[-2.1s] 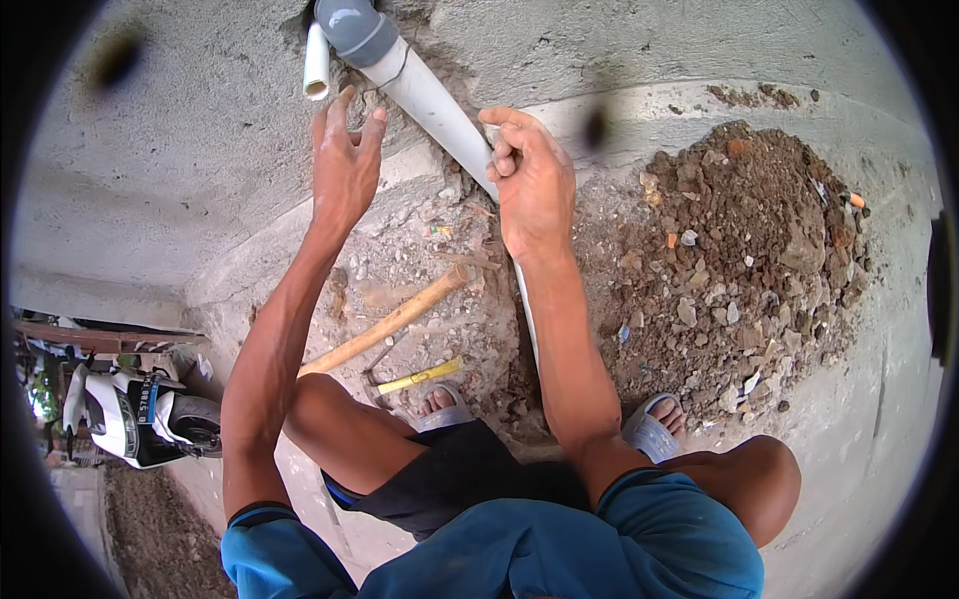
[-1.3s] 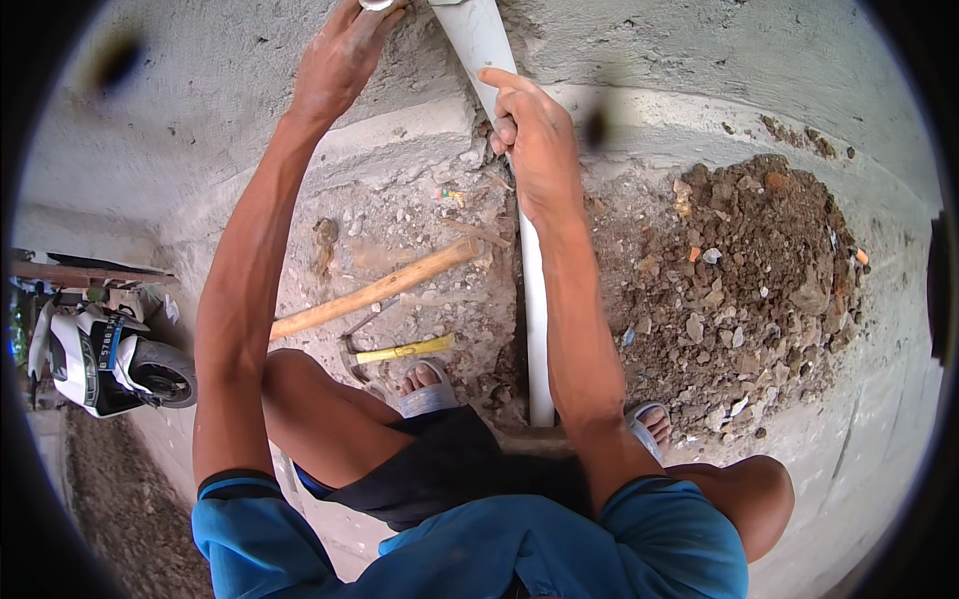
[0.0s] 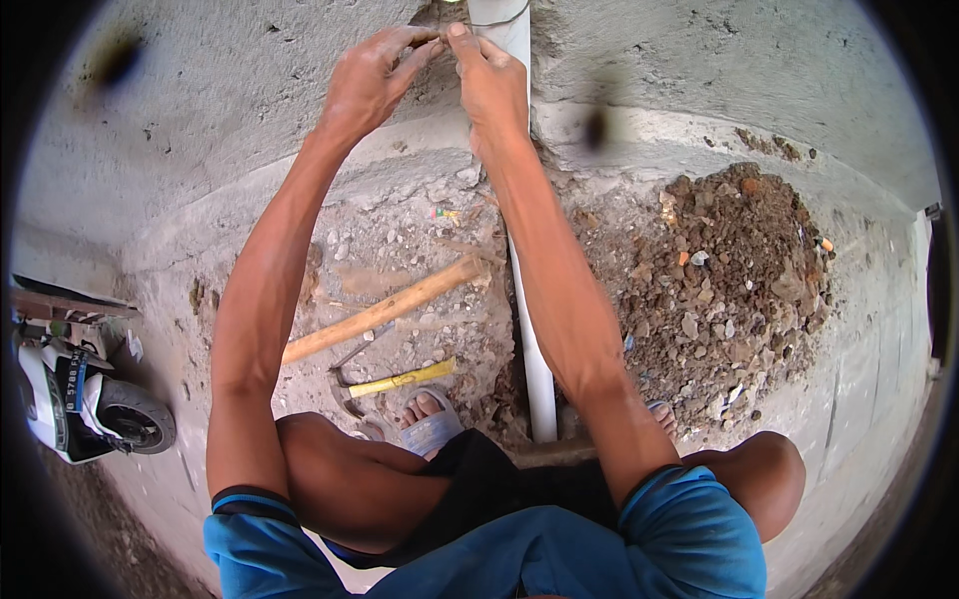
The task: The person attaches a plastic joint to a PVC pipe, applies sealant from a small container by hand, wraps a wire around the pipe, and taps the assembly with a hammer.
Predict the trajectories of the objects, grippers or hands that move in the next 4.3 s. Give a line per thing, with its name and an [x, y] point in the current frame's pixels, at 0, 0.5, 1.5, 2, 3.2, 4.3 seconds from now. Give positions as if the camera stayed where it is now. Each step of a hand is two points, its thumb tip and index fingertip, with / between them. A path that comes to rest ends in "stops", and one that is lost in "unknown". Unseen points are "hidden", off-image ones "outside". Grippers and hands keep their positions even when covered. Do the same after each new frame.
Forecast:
thin metal tie wire: [468, 25] [484, 24] [479, 15] [437, 44] [448, 34] [442, 12]
left hand: [435, 50]/[429, 32] [440, 35]/[427, 27] [420, 25]/[402, 22] [433, 59]/[426, 48] [436, 23]/[443, 48] [436, 12]/[441, 30]
right hand: [458, 35]/[446, 48] [490, 160]/[496, 139] [480, 81]/[473, 78] [462, 42]/[466, 42] [465, 42]/[461, 34] [454, 33]/[455, 14]

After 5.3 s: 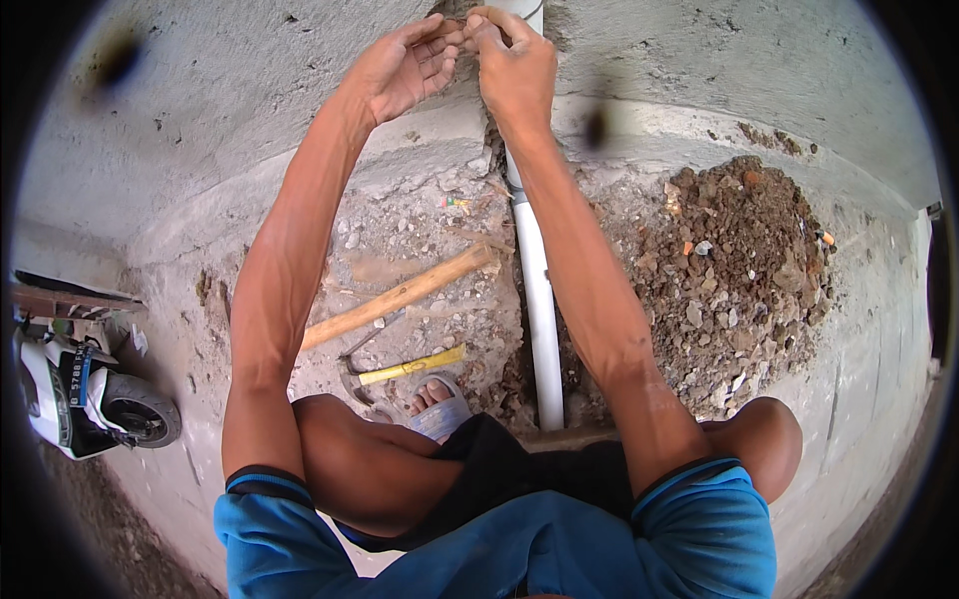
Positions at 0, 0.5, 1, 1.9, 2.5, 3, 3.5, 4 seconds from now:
claw hammer with yellow handle: [393, 371] [393, 371] [393, 371] [393, 371] [393, 371] [391, 380] [423, 304] [553, 162]
thin metal tie wire: [462, 22] [459, 26] [491, 23] [495, 17] hidden hidden [495, 20] [507, 8]
left hand: [430, 22]/[455, 31] [446, 33]/[453, 23] [429, 17]/outside [440, 22]/[448, 2] unknown
right hand: [486, 18]/[479, 13] [475, 27]/[472, 19] [470, 22]/[478, 26] [462, 19]/[477, 28] [456, 96]/[464, 90] [387, 388]/[382, 375] [430, 330]/[436, 315] [533, 193]/[517, 170]

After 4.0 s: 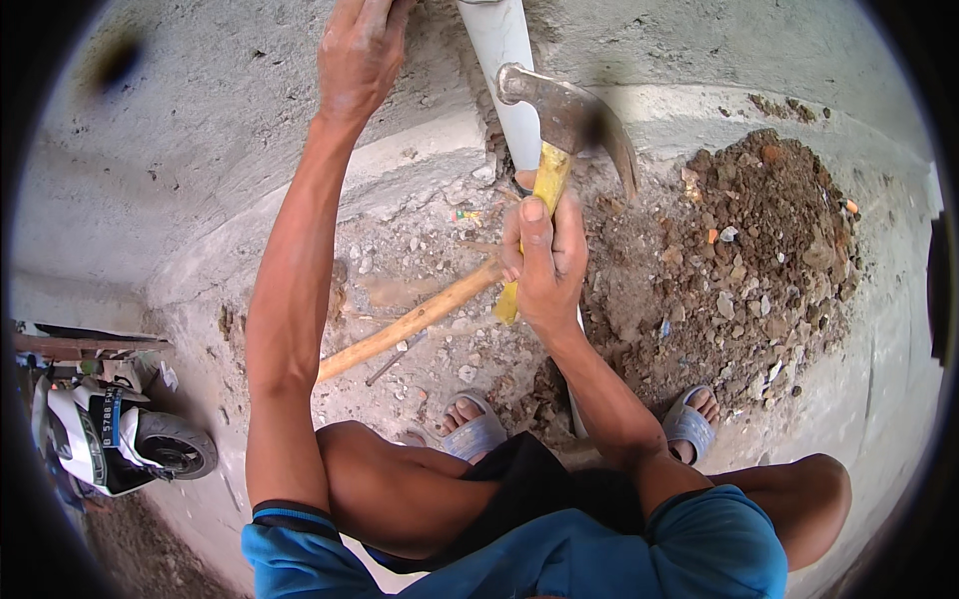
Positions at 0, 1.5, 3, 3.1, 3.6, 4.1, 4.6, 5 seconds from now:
claw hammer with yellow handle: [551, 168] [462, 82] [454, 86] [487, 103] [440, 71] [479, 102] [448, 84] [578, 197]
left hand: [405, 6]/outside [411, 9]/outside [409, 9]/outside [411, 8]/outside [411, 8]/outside [408, 6]/outside [408, 7]/outside [414, 10]/[415, 14]
right hand: [535, 204]/[516, 178] [435, 108]/[444, 101] [434, 105]/[445, 110] [446, 103]/[457, 112] [423, 101]/[437, 108] [445, 107]/[454, 116] [427, 105]/[440, 119] [556, 210]/[550, 212]

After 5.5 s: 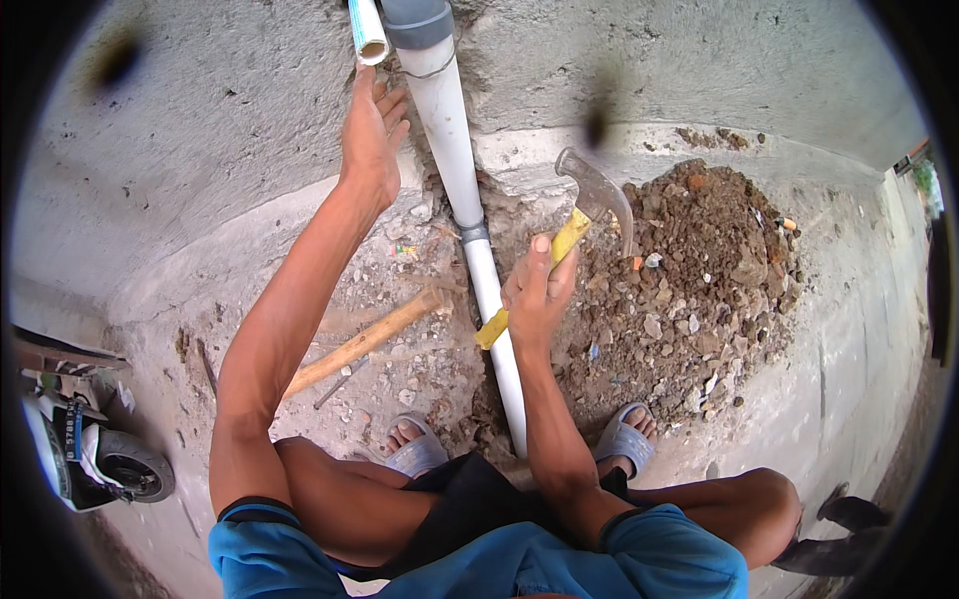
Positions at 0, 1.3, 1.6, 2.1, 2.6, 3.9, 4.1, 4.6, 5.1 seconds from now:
claw hammer with yellow handle: [568, 238] [601, 282] [583, 301] [587, 317] [606, 308] [563, 383] [501, 390] [453, 384] [419, 370]
thin metal tie wire: [426, 75] [426, 75] [426, 75] [426, 75] [426, 75] [426, 57] stops
left hand: [386, 75]/[375, 86] [450, 82]/[383, 88] [433, 105]/[373, 101] outside outside [384, 56]/[402, 52] [384, 55]/[408, 55] [378, 40]/[396, 38] [377, 37]/[398, 30]
right hand: [541, 242]/[533, 247] [613, 297]/[618, 293] [605, 316]/[608, 313] [607, 335]/[606, 334] [621, 325]/[619, 326] [574, 408]/[595, 387] [513, 418]/[538, 398] [448, 414]/[478, 402] [412, 398]/[438, 387]

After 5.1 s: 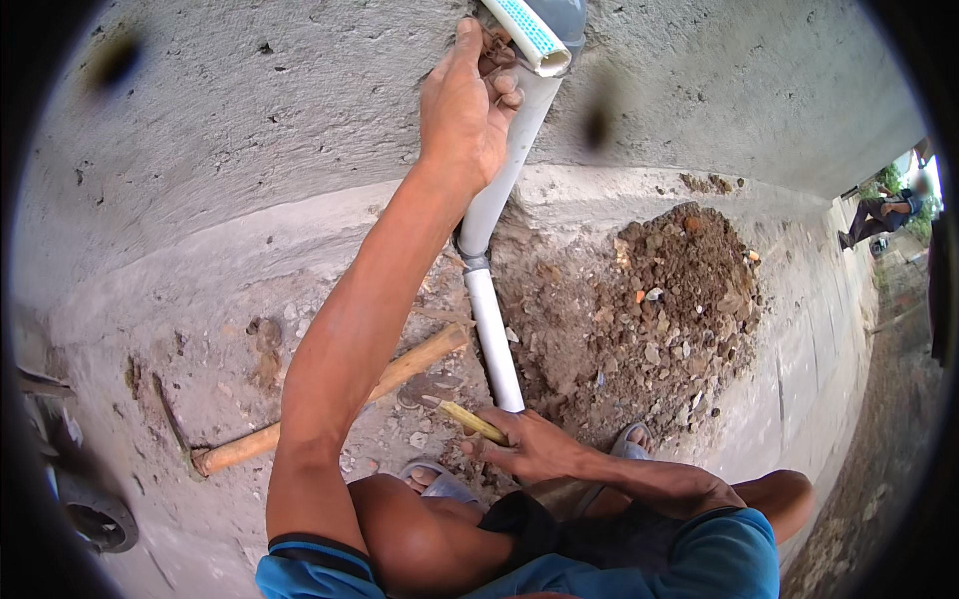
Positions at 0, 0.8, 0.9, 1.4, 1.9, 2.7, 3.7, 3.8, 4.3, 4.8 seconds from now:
claw hammer with yellow handle: [463, 416] [515, 333] [530, 314] [516, 132] [502, 133] [522, 164] [502, 141] [507, 157] [505, 145] [537, 162]
left hand: [482, 34]/[500, 33] [474, 40]/[488, 49] [472, 37]/[485, 46] [470, 35]/[483, 41] [461, 37]/[482, 37] stops
right hand: [467, 449]/[480, 431] [494, 366]/[502, 357] [504, 339]/[507, 331] [499, 158]/[503, 151] [479, 156]/[488, 151] [480, 161]/[486, 144] [481, 158]/[485, 149] [480, 163]/[483, 152] [480, 160]/[486, 148] [487, 158]/[494, 138]

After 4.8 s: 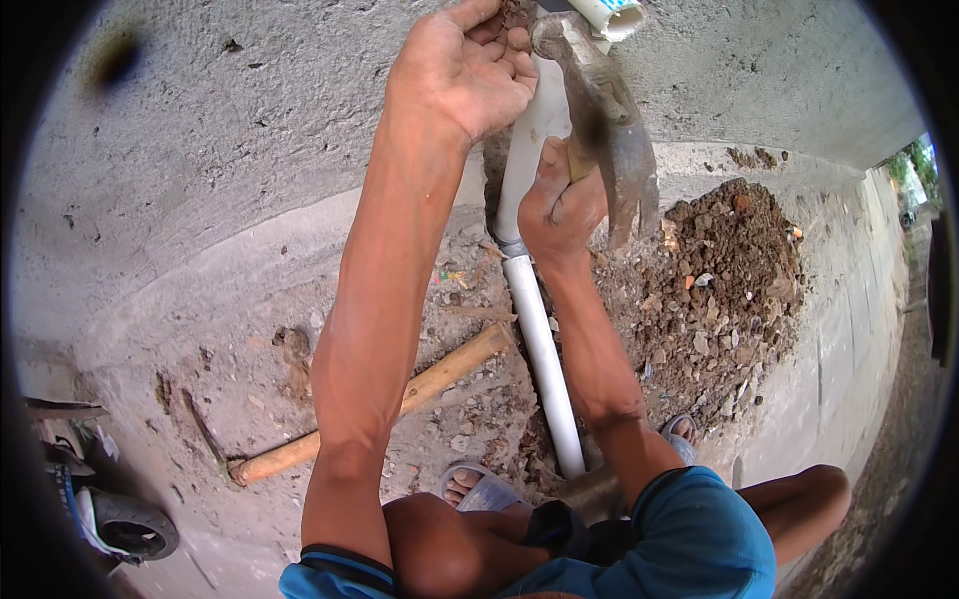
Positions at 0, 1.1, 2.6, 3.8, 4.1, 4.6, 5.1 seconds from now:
claw hammer with yellow handle: [584, 147] [601, 317] [562, 233] [581, 194] [542, 154] [592, 228] [667, 265]
left hand: outside [477, 43]/[459, 28] outside outside outside outside outside
right hand: [524, 144]/[531, 120] [587, 321]/[583, 301] [548, 259]/[537, 234] [526, 190]/[525, 191] [499, 167]/[502, 160] [538, 201]/[523, 203] [653, 290]/[625, 266]

